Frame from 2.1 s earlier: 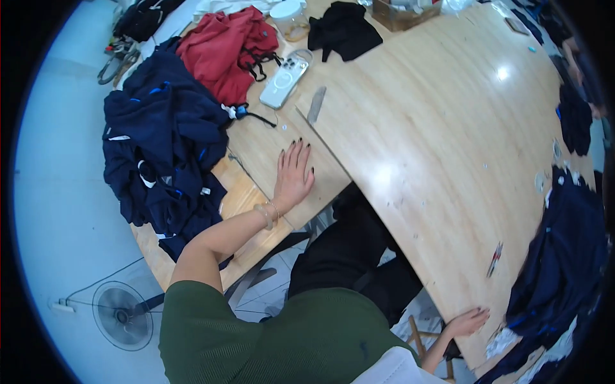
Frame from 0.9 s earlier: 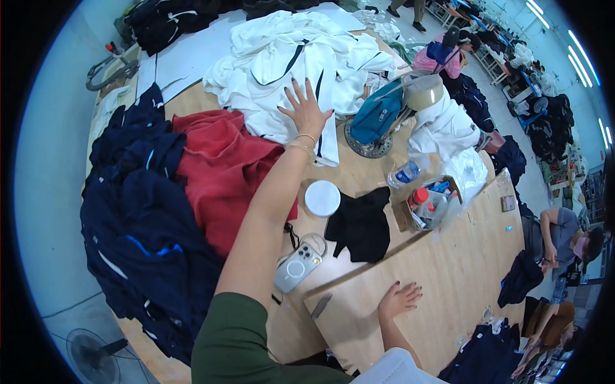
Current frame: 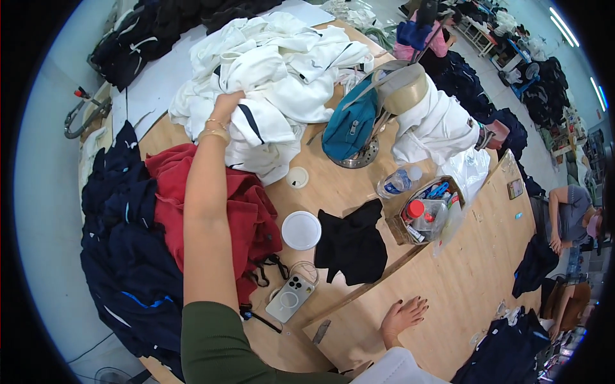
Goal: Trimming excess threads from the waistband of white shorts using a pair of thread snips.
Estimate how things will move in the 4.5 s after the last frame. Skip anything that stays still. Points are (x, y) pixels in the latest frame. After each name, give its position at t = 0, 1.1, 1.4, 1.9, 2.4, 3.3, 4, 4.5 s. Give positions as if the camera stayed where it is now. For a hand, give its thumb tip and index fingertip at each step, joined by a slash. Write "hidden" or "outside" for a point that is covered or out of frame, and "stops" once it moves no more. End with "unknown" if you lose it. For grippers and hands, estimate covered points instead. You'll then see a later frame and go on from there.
white shorts with navy stripe: (264, 120) hidden hidden (482, 334) (473, 367) stops
white shorts with elastic waistband: hidden hidden (245, 138) (245, 138) (245, 138) (260, 125) (199, 78) (509, 247)
right hand: (400, 304)/(419, 298) (396, 310)/(403, 298) (383, 333)/(391, 322) (386, 337)/(394, 327) (383, 298)/(400, 285) (387, 304)/(405, 291) (381, 297)/(404, 286) (374, 344)/(380, 335)

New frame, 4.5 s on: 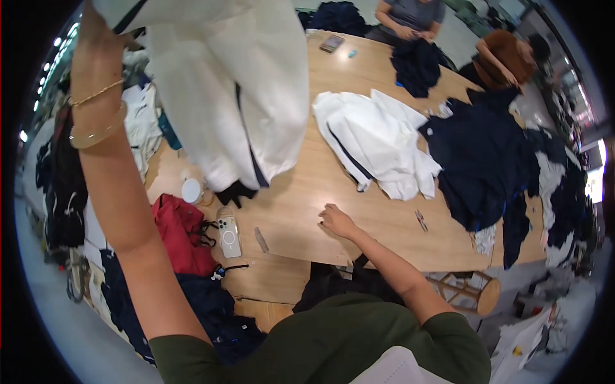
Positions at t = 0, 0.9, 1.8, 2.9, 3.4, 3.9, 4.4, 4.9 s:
white shorts with elastic waistband: (229, 86) (356, 147) (356, 147) (361, 144) (364, 148) (369, 148) (394, 58) (364, 125)
left hand: (107, 57)/(121, 44) (324, 214)/(324, 198) (327, 226)/(329, 219) (378, 175)/(381, 172) (349, 163)/(348, 154) (329, 114)/(324, 107) outside (320, 168)/(319, 152)
right hand: (321, 224)/(322, 215) (373, 241)/(373, 241) (370, 239)/(371, 240) (381, 222)/(377, 222) (402, 172)/(403, 174) (428, 137)/(428, 131) (504, 47)/(503, 36) (416, 182)/(415, 166)

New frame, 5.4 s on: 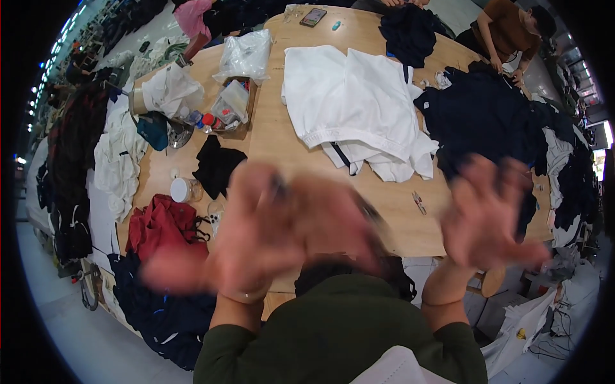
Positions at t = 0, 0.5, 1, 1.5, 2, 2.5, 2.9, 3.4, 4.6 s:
bunch of white shorts: hidden (116, 183) (116, 183) (116, 183) (119, 187) (110, 175) (79, 201) (107, 99) (340, 92)
left hand: (180, 248)/(258, 184) (113, 344)/(117, 346) (151, 186)/(132, 189) (138, 172)/(117, 171) (129, 172)/(118, 177) (99, 196)/(96, 198) (54, 234)/(50, 230) (46, 141)/(59, 111) (169, 178)/(166, 173)
right hand: (524, 230)/(485, 168) outside (252, 187)/(245, 173) (261, 186)/(258, 171) (268, 189)/(266, 177) (261, 188)/(261, 178) (254, 186)/(253, 171) (254, 123)/(258, 80) (327, 144)/(323, 127)

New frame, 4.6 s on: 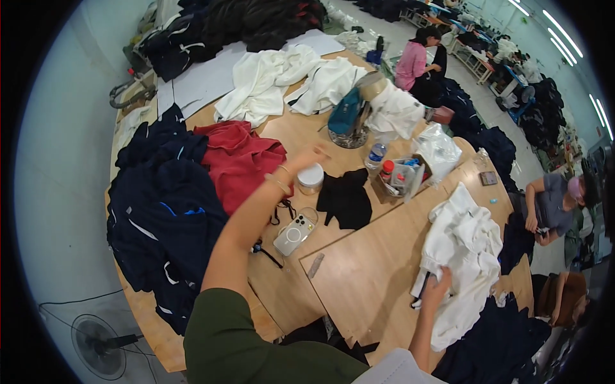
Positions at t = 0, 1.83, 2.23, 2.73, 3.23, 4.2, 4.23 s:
bunch of white shorts: (259, 84) (270, 102) (294, 117) (297, 115) (273, 115) (466, 243) (466, 243)
left hand: (327, 160)/(326, 151) (268, 73)/(270, 66) (304, 96)/(295, 89) (299, 93)/(292, 92) (250, 78)/(251, 67) (399, 159)/(396, 165) (373, 152)/(371, 164)
right hand: (430, 279)/(441, 268) (359, 252)/(367, 243) (356, 256)/(365, 248) (356, 255)/(364, 246) (354, 243)/(363, 237) (354, 238)/(359, 235) (355, 238)/(361, 235)

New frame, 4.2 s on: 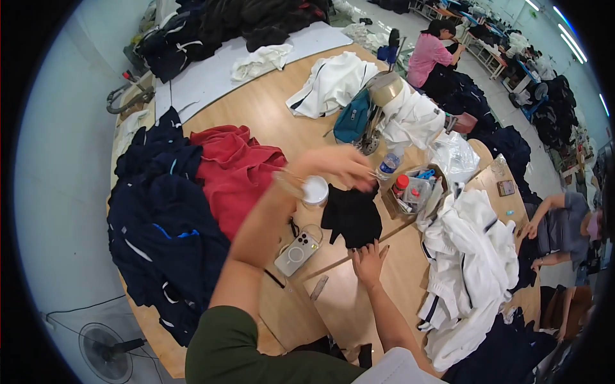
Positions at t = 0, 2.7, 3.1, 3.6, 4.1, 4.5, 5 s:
white shorts with navy piping: (332, 84) (198, 48) (258, 72) (249, 90) (258, 108) (254, 109) (289, 68)
left hand: (373, 171)/(371, 183) (228, 63)/(223, 61) (248, 102)/(248, 104) (248, 123)/(246, 127) (227, 120)/(220, 125) (236, 114)/(231, 116) (260, 31)/(266, 25)

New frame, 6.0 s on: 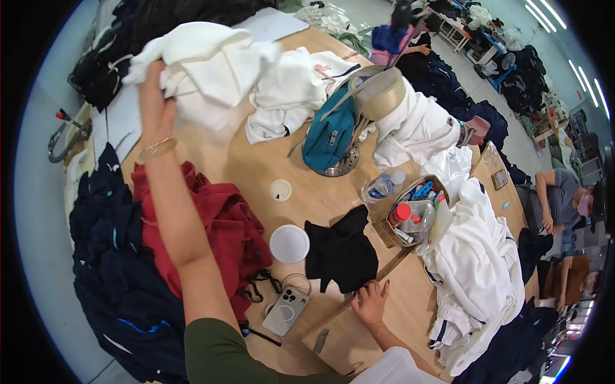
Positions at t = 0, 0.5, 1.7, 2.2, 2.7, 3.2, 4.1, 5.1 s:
white shorts with navy piping: (204, 72) (516, 190) (474, 283) stops
white shorts with navy trim: (283, 96) hidden (285, 92) (250, 78) (171, 50) (273, 64) (107, 35) (577, 257)
white shorts with navy stripe: (332, 67) (332, 67) (332, 67) (332, 67) (332, 67) (332, 67) (133, 111) (533, 362)
right hand: (357, 296)/(362, 292) (354, 290)/(359, 287) (359, 301)/(364, 297) (358, 300)/(362, 296) (358, 295)/(362, 292) (358, 302)/(363, 298) (352, 296)/(357, 292) (377, 378)/(378, 373)

